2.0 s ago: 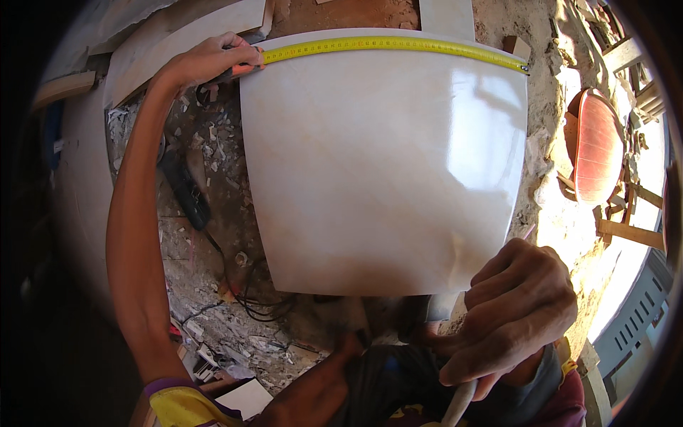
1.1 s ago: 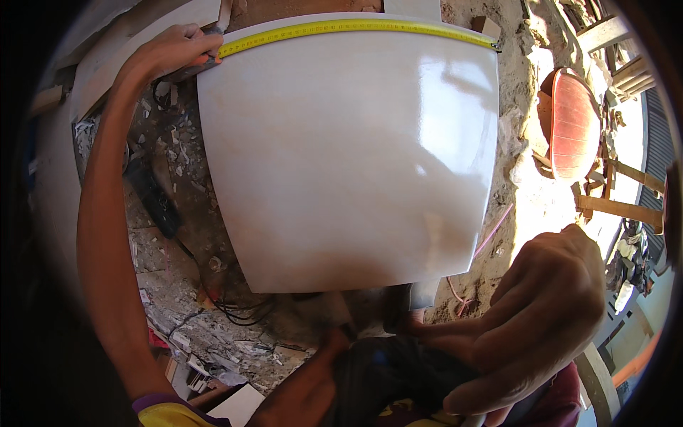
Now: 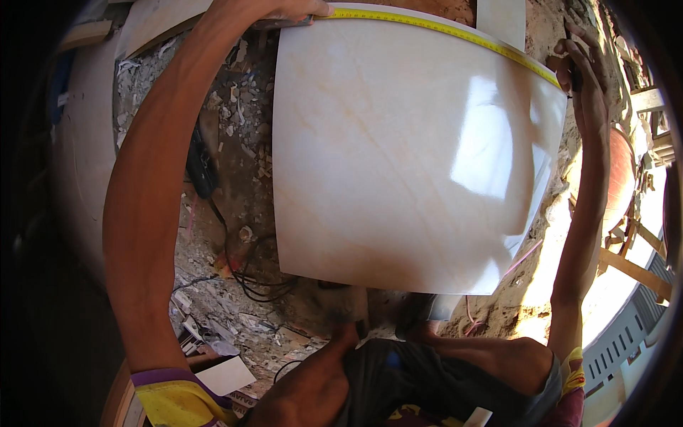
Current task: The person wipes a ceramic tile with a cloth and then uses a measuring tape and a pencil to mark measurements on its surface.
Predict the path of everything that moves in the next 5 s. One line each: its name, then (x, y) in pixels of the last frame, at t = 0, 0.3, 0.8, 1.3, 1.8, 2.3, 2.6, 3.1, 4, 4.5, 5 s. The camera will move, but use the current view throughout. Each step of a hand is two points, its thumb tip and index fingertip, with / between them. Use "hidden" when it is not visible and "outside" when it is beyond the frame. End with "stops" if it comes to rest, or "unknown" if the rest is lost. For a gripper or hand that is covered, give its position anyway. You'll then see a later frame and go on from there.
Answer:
black pencil with white end: (571, 64) outside outside outside (598, 128) (596, 136) (596, 125) (448, 3) outside outside (534, 62)
left hand: (322, 14)/(279, 4) (337, 10)/outside (328, 14)/outside (323, 16)/(286, 14) (334, 13)/(295, 11) (328, 15)/(281, 9) (328, 11)/outside (328, 15)/outside (330, 13)/outside (328, 11)/outside (322, 14)/(283, 9)
right hand: (574, 44)/(560, 27) outside outside outside (579, 88)/(580, 80) (577, 98)/(576, 91) (586, 80)/(583, 64) outside outside/(397, 0) outside (504, 37)/(502, 24)

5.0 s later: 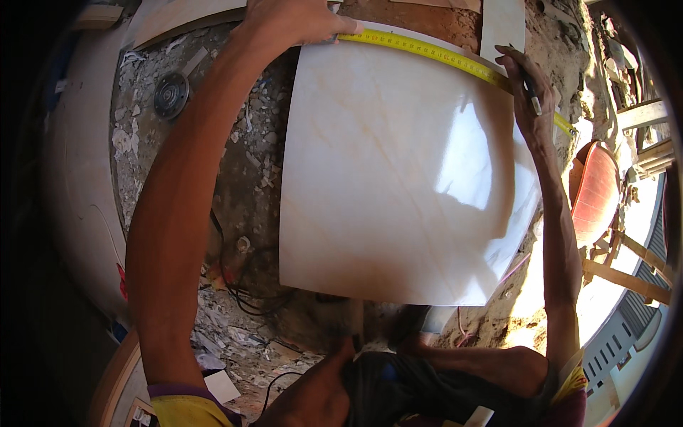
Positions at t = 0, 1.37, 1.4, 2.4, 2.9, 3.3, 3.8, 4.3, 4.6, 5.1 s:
orange tape measure with yellow blade: (326, 37) (283, 275) (286, 272) (319, 288) (320, 288) (318, 288) (320, 289) (288, 330) (296, 336) (232, 243)
black pencil with white end: (529, 88) (501, 323) (495, 313) (393, 295) (395, 292) (393, 293) (432, 302) (510, 316) (531, 299) (546, 189)
left hand: (341, 28)/(302, 18) (305, 281)/(278, 278) (306, 281)/(279, 277) (307, 283)/(291, 275) (308, 282)/(288, 276) (306, 284)/(287, 276) (315, 287)/(290, 279) (301, 323)/(287, 319) (302, 331)/(312, 312) (233, 263)/(219, 230)
right hand: (504, 64)/(504, 52) (503, 299)/(500, 285) (492, 299)/(492, 283) (367, 286)/(375, 283) (368, 285)/(376, 282) (365, 285)/(375, 283) (415, 290)/(418, 278) (493, 298)/(497, 296) (505, 271)/(513, 277) unknown

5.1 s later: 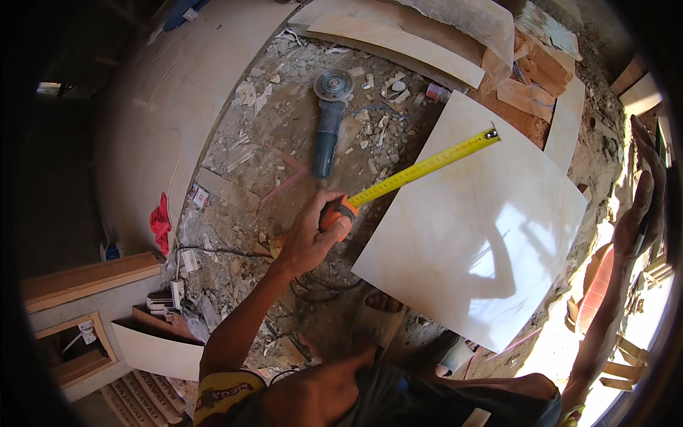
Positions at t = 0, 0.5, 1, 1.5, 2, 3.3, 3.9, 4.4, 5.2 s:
orange tape measure with yellow blade: (338, 213) (410, 32) (431, 25) (425, 26) stops
black pencil with white end: (571, 239) (574, 203) (588, 301) (590, 221) (585, 257) hidden (563, 309) (531, 334) (539, 325)
large square cream ceramic tile: (475, 219) (475, 219) (475, 219) (477, 226) (476, 228) (460, 232) (474, 221) (469, 219) (487, 232)
long narrow beige tile strip: (400, 43) (400, 43) (400, 43) (400, 43) (400, 43) (400, 43) (400, 43) (400, 43) (382, 61)
left hand: (346, 221)/(339, 196) (421, 46)/(412, 21) (430, 25)/(429, 10) (367, 180)/(366, 201) (394, 317)/(396, 318) (356, 216)/(354, 219) (419, 120)/(411, 123) (441, 73)/(427, 80) (391, 70)/(385, 56)
right hand: (646, 174)/(637, 140) (569, 191)/(572, 185) (583, 284)/(591, 276) (581, 207)/(585, 196) (584, 246)/(586, 238) (489, 357)/(477, 352) (569, 297)/(567, 291) (538, 317)/(534, 314) (535, 314)/(542, 305)

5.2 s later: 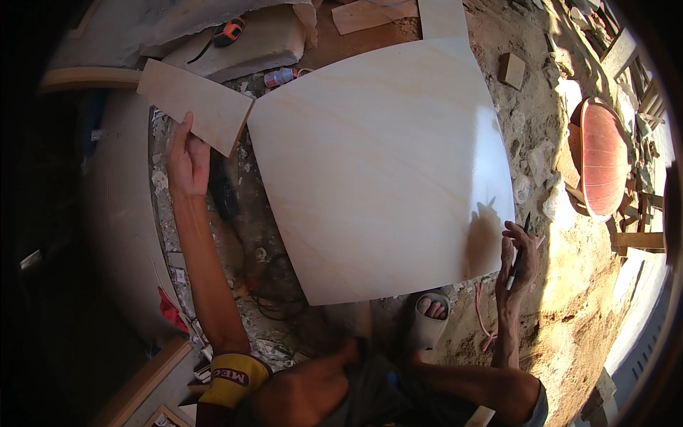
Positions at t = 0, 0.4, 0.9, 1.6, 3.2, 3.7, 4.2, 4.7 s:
black pencil with white end: (518, 251) (469, 303) (467, 313) (465, 304) (482, 291) (481, 292) stops
long narrow beige tile strip: (195, 105) (348, 160) (393, 178) (410, 189) (421, 224) (420, 225) (421, 203) (407, 159)
left hand: (192, 115)/(192, 100) (372, 239)/(359, 192) (411, 256)/(406, 232) (417, 245)/(406, 219) unknown
right hand: (507, 240)/(511, 226) (436, 301)/(454, 285) (446, 303)/(459, 298) (452, 297)/(458, 293) (461, 286)/(469, 278) (464, 290)/(468, 281) (462, 292)/(464, 283) (465, 295)/(464, 285)

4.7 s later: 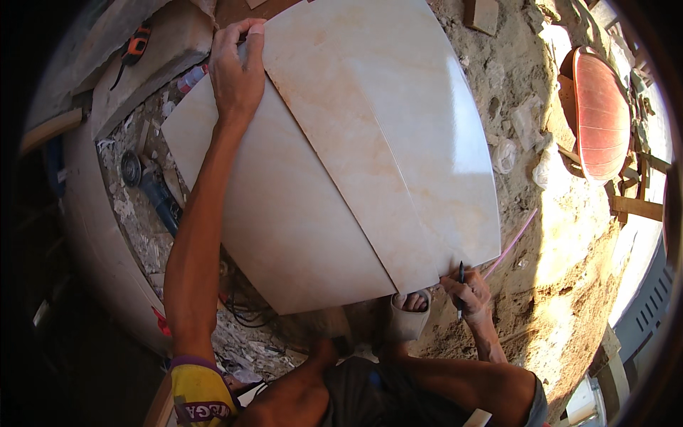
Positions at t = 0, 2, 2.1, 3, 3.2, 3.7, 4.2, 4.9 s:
black pencil with white end: (461, 288) (462, 287) (464, 285) (458, 286) (459, 285) (457, 285) (491, 280) (468, 277)
long narrow beige tile strip: (347, 149) (368, 192) (373, 201) (353, 161) (355, 162) (354, 164) (366, 161) (373, 183)
right hand: (447, 286)/(444, 280) (446, 283)/(446, 275) (447, 282)/(448, 274) (443, 282)/(446, 278) (442, 282)/(446, 277) (445, 282)/(443, 276) (481, 270)/(485, 262) (443, 278)/(456, 273)

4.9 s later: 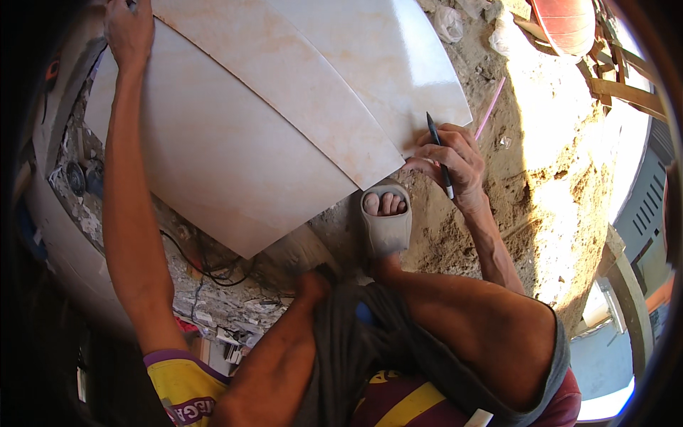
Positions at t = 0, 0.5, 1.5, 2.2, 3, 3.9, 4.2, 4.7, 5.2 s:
black pencil with white end: (440, 156) (439, 154) (435, 150) (426, 29) hidden outside (374, 68) (456, 201) (418, 195)
long narrow beige tile strip: (283, 69) (281, 70) (281, 72) (267, 58) (240, 38) (263, 58) (288, 70) (286, 68) (58, 290)
right hand: (410, 165)/(423, 152) (410, 165)/(420, 152) (407, 163)/(416, 148) (402, 20)/(409, 4) unknown

